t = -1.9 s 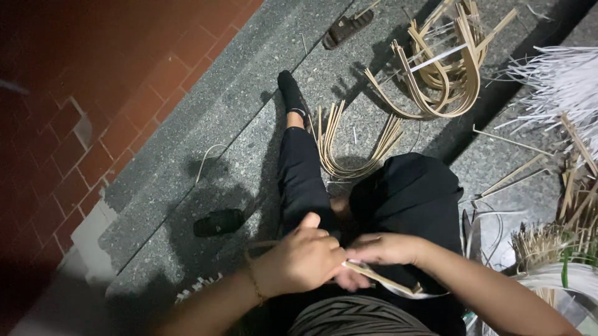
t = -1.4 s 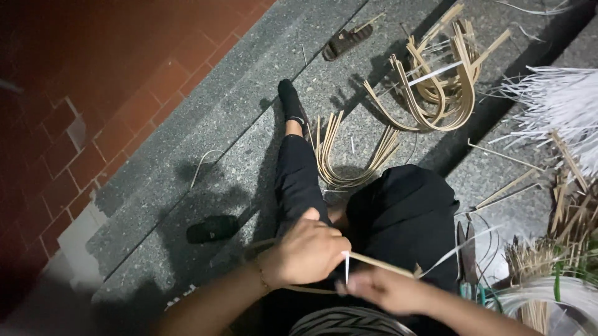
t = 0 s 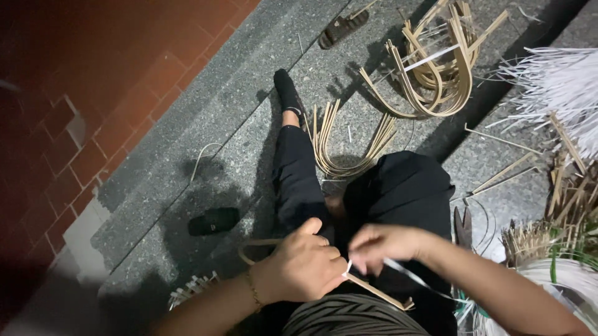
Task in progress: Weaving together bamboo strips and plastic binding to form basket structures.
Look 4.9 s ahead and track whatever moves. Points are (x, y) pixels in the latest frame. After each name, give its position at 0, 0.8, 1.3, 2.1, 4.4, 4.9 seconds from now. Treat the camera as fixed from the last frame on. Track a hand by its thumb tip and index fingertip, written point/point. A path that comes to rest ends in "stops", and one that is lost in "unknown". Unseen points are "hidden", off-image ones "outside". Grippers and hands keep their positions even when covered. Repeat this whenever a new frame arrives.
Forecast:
white plastic binding strip: (397, 268) (346, 269) (345, 256) (397, 279) (345, 222) (371, 232)
left hand: (344, 279)/(329, 271) (339, 249)/(331, 250) (341, 249)/(334, 250) (345, 287)/(332, 280) unknown
right hand: (355, 254)/(361, 267) (352, 281)/(353, 290) (355, 262)/(347, 266) (356, 265)/(360, 277) (360, 217)/(360, 217) (382, 231)/(379, 235)

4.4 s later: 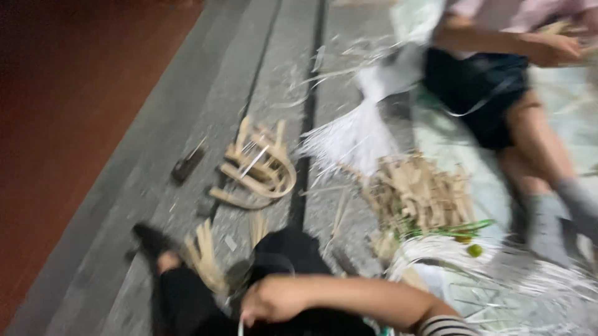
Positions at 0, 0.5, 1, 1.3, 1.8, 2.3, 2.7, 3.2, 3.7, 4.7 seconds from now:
white plastic binding strip: (241, 326) (259, 318) outside outside outside outside outside outside (261, 334) outside
right hand: (250, 311)/(253, 311) (265, 310)/(268, 314) outside outside outside outside outside outside (268, 328)/(268, 335) outside

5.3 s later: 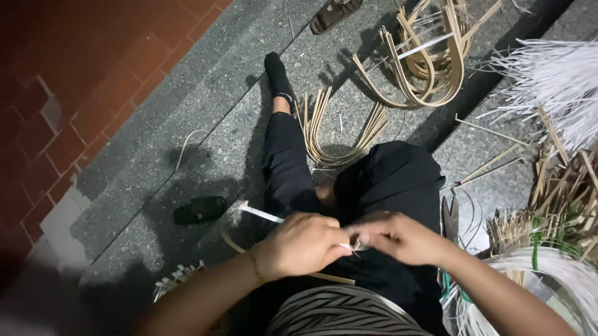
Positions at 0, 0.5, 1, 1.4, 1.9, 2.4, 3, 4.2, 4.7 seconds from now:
U-shaped bamboo frame with crossbar: (236, 247) (236, 254) (248, 268) (263, 288) (297, 275) (294, 266) (224, 293) (239, 244) (234, 246)
white plastic binding strip: (348, 245) (351, 249) (318, 169) (291, 146) (283, 162) (280, 171) (274, 173) (323, 259) (331, 215)
left hand: (345, 255)/(343, 251) (341, 244)/(332, 244) (319, 188)/(317, 189) (304, 182)/(304, 182) (312, 198)/(315, 195) (318, 197)/(320, 188) (295, 215)/(299, 227) (323, 219)/(324, 213) (324, 218)/(326, 215)
right hand: (359, 243)/(350, 241) (366, 267)/(364, 269) (356, 235)/(357, 205) (347, 225)/(337, 226) (329, 206)/(321, 196) (323, 206)/(316, 191) (307, 234)/(303, 237) (332, 258)/(323, 245) (349, 211)/(344, 215)

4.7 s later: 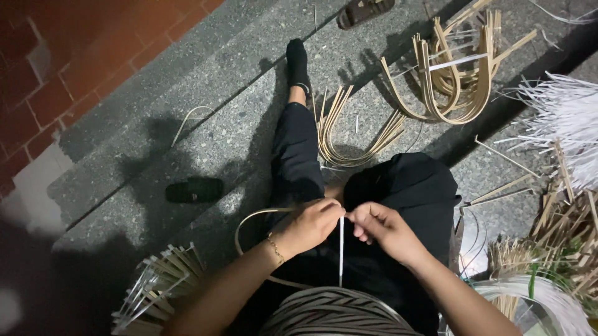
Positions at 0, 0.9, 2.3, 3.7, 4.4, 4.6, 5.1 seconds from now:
U-shaped bamboo frame with crossbar: (241, 233) (243, 233) (242, 239) (237, 244) (238, 241) (240, 241) (243, 245)
white plastic binding strip: (344, 217) (356, 258) (355, 230) (352, 233) (350, 228) (349, 229) (339, 225)
left hand: (339, 219)/(341, 216) (347, 228)/(346, 224) (349, 221)/(349, 217) (344, 229)/(344, 227) (348, 232)/(341, 227) (346, 235)/(340, 230) (334, 224)/(338, 216)
right hand: (364, 216)/(357, 219) (365, 263)/(357, 252) (361, 255)/(362, 248) (363, 237)/(362, 226) (357, 231)/(349, 228) (355, 233)/(346, 233) (357, 231)/(347, 219)

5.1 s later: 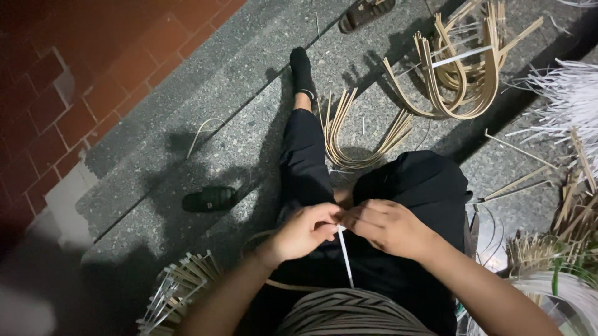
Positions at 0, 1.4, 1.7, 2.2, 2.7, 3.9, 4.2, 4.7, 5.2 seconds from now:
U-shaped bamboo frame with crossbar: (249, 250) (264, 257) (328, 269) (327, 187) (346, 158) (402, 251) (396, 239) (234, 235) (242, 240)
green-handled scissors: (471, 247) (471, 247) (471, 247) (476, 254) (513, 316) (469, 284) hidden hidden hidden
left hand: (337, 226)/(340, 218) (331, 224)/(334, 216) (306, 191)/(306, 191) (318, 192)/(325, 177) (403, 247)/(393, 234) (341, 152)/(353, 149) (331, 172)/(339, 165) (210, 236)/(198, 229) (300, 221)/(284, 209)
right hand: (359, 232)/(348, 221) (338, 238)/(336, 236) (461, 242)/(455, 237) (474, 286)/(489, 261) (506, 331)/(516, 296) (467, 250)/(457, 235) (460, 212)/(434, 224) (417, 197)/(413, 187) (375, 180)/(373, 176)

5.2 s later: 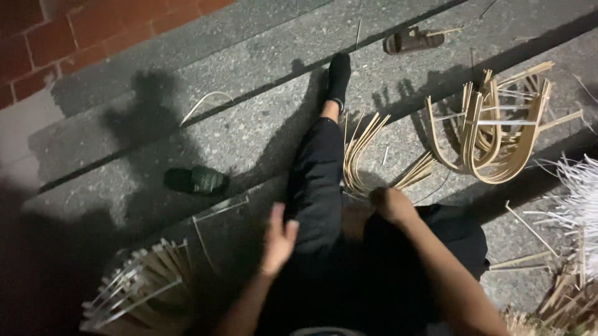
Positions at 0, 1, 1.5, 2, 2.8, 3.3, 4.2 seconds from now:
curved bamboo strip: (360, 187) (352, 259) (264, 239) stops
short bamboo stick with bent ends: (519, 268) (519, 268) (519, 268) (538, 268) (405, 271) (396, 278) (398, 279)
left hand: (291, 224)/(275, 207) (316, 172)/(315, 163) (350, 209)/(353, 204) (354, 211)/(354, 205) (389, 250)/(396, 243) (399, 256)/(402, 252) (395, 250)/(399, 241)
right hand: (375, 200)/(373, 196) (330, 313)/(318, 296) (506, 281)/(503, 271) (539, 260)/(530, 257) (400, 272)/(387, 279) (384, 280)/(375, 287) (502, 329)/(500, 328)

